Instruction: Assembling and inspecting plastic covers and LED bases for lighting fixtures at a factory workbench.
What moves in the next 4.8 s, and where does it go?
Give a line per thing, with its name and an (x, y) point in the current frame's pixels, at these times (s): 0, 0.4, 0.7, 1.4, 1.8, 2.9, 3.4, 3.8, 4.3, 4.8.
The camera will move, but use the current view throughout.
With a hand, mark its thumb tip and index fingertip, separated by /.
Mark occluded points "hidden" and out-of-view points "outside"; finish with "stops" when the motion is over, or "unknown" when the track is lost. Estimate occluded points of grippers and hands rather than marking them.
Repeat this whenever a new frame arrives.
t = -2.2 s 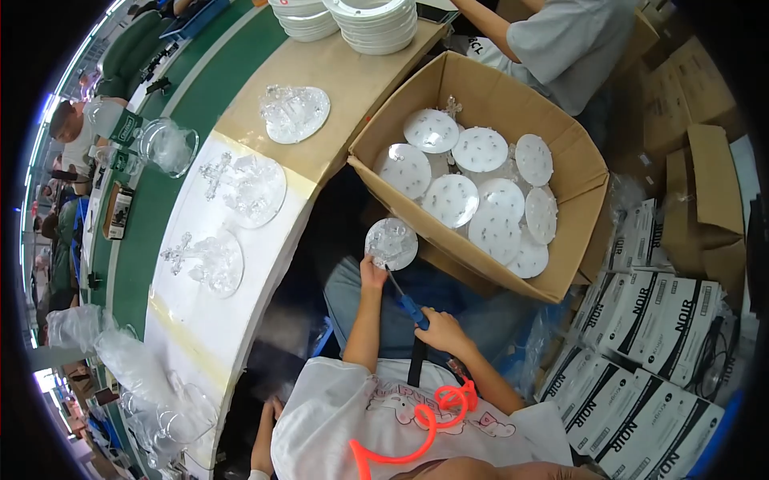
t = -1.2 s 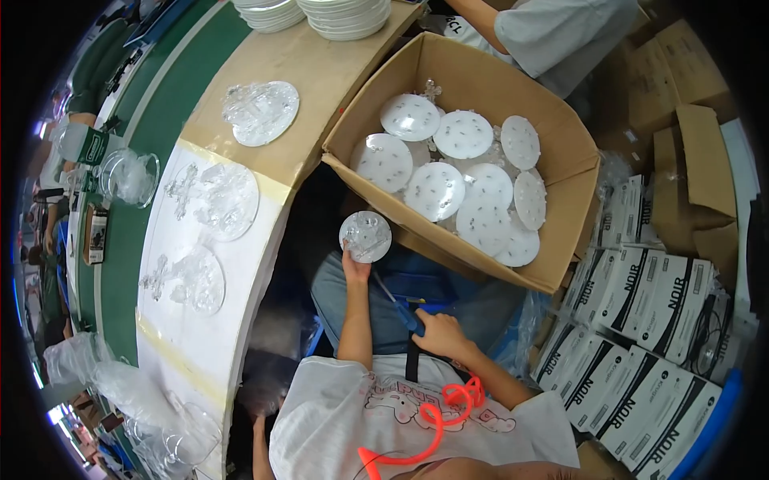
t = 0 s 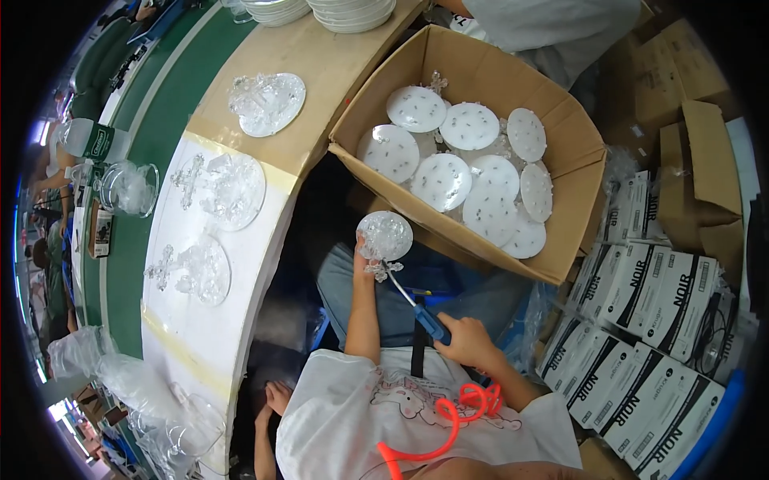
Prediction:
blue air blow gun: (429, 322) (428, 322) (441, 310) (417, 320) (435, 305) (461, 292) (514, 269) (519, 267) (518, 268) (503, 261)
clear cross ornament on white disc: (383, 239) (386, 236) (368, 231) (372, 228) (370, 229) (359, 263) (380, 258) (220, 288) (149, 214) (170, 233)
left hand: (355, 230)/(374, 222) (354, 226)/(378, 220) (338, 231)/(357, 217) (347, 228)/(358, 218) (343, 230)/(358, 220) (325, 254)/(348, 239) (341, 253)/(361, 239) (175, 329)/(176, 292) (123, 238)/(127, 223) (160, 240)/(159, 234)
right hand: (434, 343)/(439, 325) (436, 341)/(441, 326) (447, 330)/(451, 323) (423, 337)/(429, 330) (436, 324)/(443, 317) (451, 315)/(452, 303) (491, 285)/(491, 275) (493, 281)/(492, 271) (496, 279)/(495, 270) (492, 273)/(492, 264)

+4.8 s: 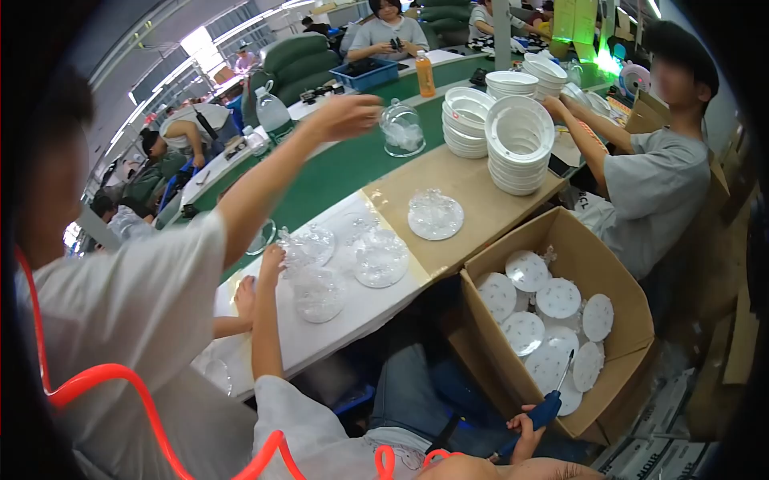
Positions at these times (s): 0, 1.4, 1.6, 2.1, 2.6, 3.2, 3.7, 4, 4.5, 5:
blue air blow gun: (543, 410) (611, 398) (550, 390) (493, 420) (496, 426) (535, 432) (531, 425) (539, 422) (526, 411) (490, 401)
clear cross ornament on white disc: (309, 246) hidden hidden hidden (327, 244) stops
clear cross ornament on white disc: (558, 298) (558, 298) (558, 298) (558, 298) (558, 298) (563, 298) (568, 301) (577, 285) (512, 257) (498, 261)
left hand: (299, 244)/(298, 239) (528, 289)/(538, 293) (516, 284)/(528, 287) (525, 287)/(537, 296) (556, 335)/(568, 300) (559, 308)/(571, 293) (569, 317)/(575, 308) (574, 292)/(576, 282) (496, 240)/(510, 241) (489, 259)/(491, 247)
right hand: (531, 416)/(534, 410) (583, 392)/(594, 378) (532, 404)/(539, 394) (498, 436)/(511, 416) (487, 440)/(498, 428) (518, 438)/(527, 428) (512, 433)/(515, 426) (520, 429)/(523, 423) (508, 421)/(513, 409) (480, 417)/(493, 399)

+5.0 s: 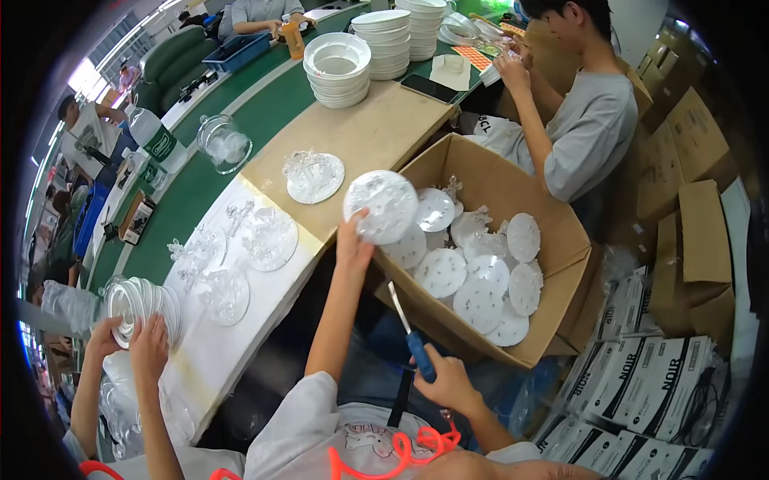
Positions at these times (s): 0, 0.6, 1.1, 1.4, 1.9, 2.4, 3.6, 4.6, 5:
blue air blow gun: (421, 355) (455, 323) (428, 337) (439, 330) (434, 336) (448, 358) (492, 341) (451, 364) (478, 365)
clear cross ornament on white disc: (381, 208) (449, 237) (428, 233) (430, 233) (425, 236) (431, 228) (444, 224) (438, 224) (456, 231)
left hand: (369, 210)/(370, 196) (442, 227)/(436, 217) (423, 225)/(421, 214) (422, 226)/(421, 215) (421, 227)/(416, 218) (422, 221)/(418, 207) (439, 214)/(437, 203) (440, 222)/(434, 206) (445, 229)/(444, 210)
right hand: (417, 375)/(423, 351) (446, 348)/(449, 341) (422, 360)/(426, 351) (431, 354)/(434, 346) (428, 357)/(434, 350) (444, 380)/(446, 372) (476, 365)/(479, 358) (450, 388)/(455, 379) (476, 381)/(479, 373)

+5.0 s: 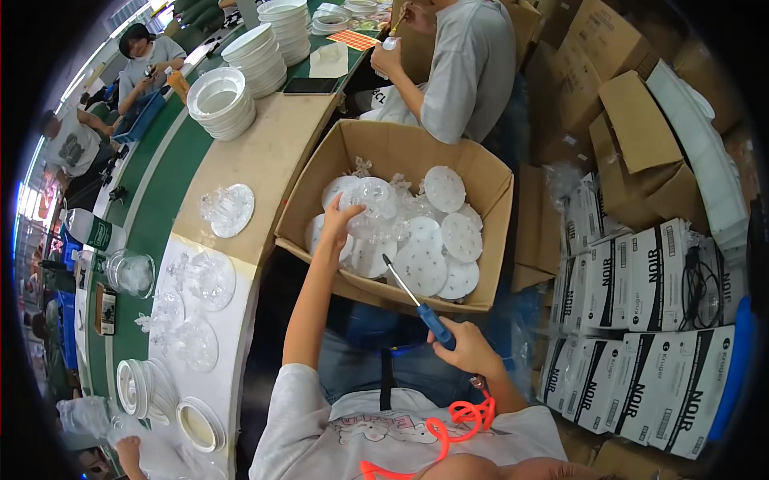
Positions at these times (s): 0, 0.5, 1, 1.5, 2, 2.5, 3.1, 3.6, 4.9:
blue air blow gun: (435, 325) (443, 310) (417, 310) (427, 312) (428, 300) (444, 309) (420, 309) (445, 297) (314, 323)
clear cross ornament on white disc: (371, 206) (367, 200) (362, 200) (357, 201) (358, 202) (360, 197) (371, 203) (203, 199) (173, 258)
left hand: (363, 208)/(358, 191) (357, 202)/(354, 187) (350, 199)/(347, 188) (351, 199)/(347, 188) (358, 202)/(352, 188) (359, 203)/(356, 189) (368, 204)/(363, 192) (159, 216)/(147, 212) (298, 356)/(288, 320)
right hand: (438, 341)/(439, 332) (443, 334)/(442, 324) (419, 332)/(425, 317) (428, 333)/(431, 323) (430, 323)/(430, 314) (444, 332)/(443, 325) (421, 330)/(419, 323) (433, 317)/(428, 304) (316, 344)/(320, 318)

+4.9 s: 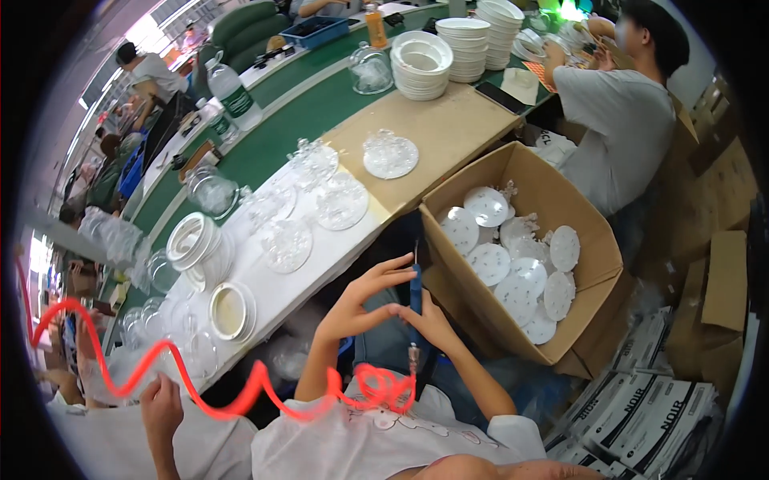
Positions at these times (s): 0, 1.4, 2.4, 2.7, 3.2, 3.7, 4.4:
white plastic ring base: (422, 53) (422, 53) (422, 53) (423, 54) (427, 55) (426, 63) (412, 213)
left hand: (399, 309)/(413, 275) (349, 265)/(371, 259) (357, 261)/(361, 251) (348, 245)/(350, 232) (360, 241)/(364, 231) (382, 225)/(377, 199) (391, 221)/(380, 208)
right hand: (398, 310)/(410, 292) (520, 299)/(516, 291) (420, 93)/(425, 89) (411, 70)/(414, 70) (399, 64)/(406, 54) (459, 87)/(464, 67) (391, 158)/(381, 146)

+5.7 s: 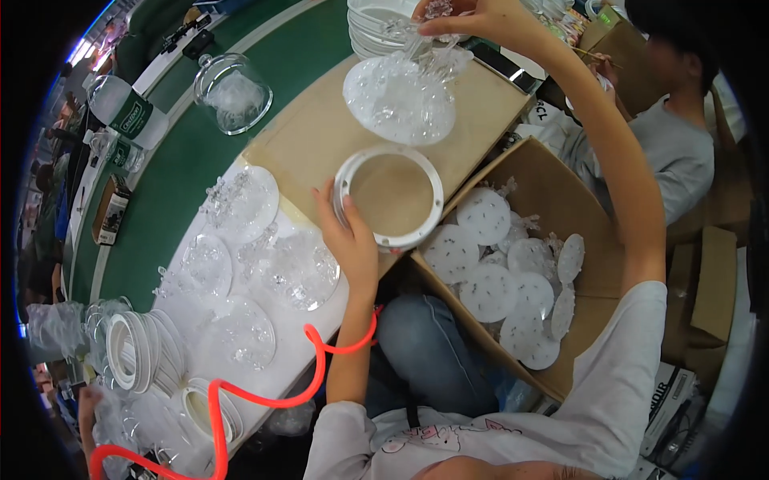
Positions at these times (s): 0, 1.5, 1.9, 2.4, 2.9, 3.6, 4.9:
clear cross ornament on white disc: (400, 96) (391, 182) stops
white plastic ring base: (382, 18) (382, 18) (382, 18) (382, 18) (382, 18) (412, 70) (310, 405)
left hand: (345, 199)/(331, 180) (405, 236)/(346, 198) stops
right hand: (429, 27)/(427, 17) (376, 140)/(372, 121) (377, 141)/(370, 121) (380, 139)/(377, 123) (405, 128)/(392, 108) (436, 120)/(437, 100) (427, 199)/(442, 181)

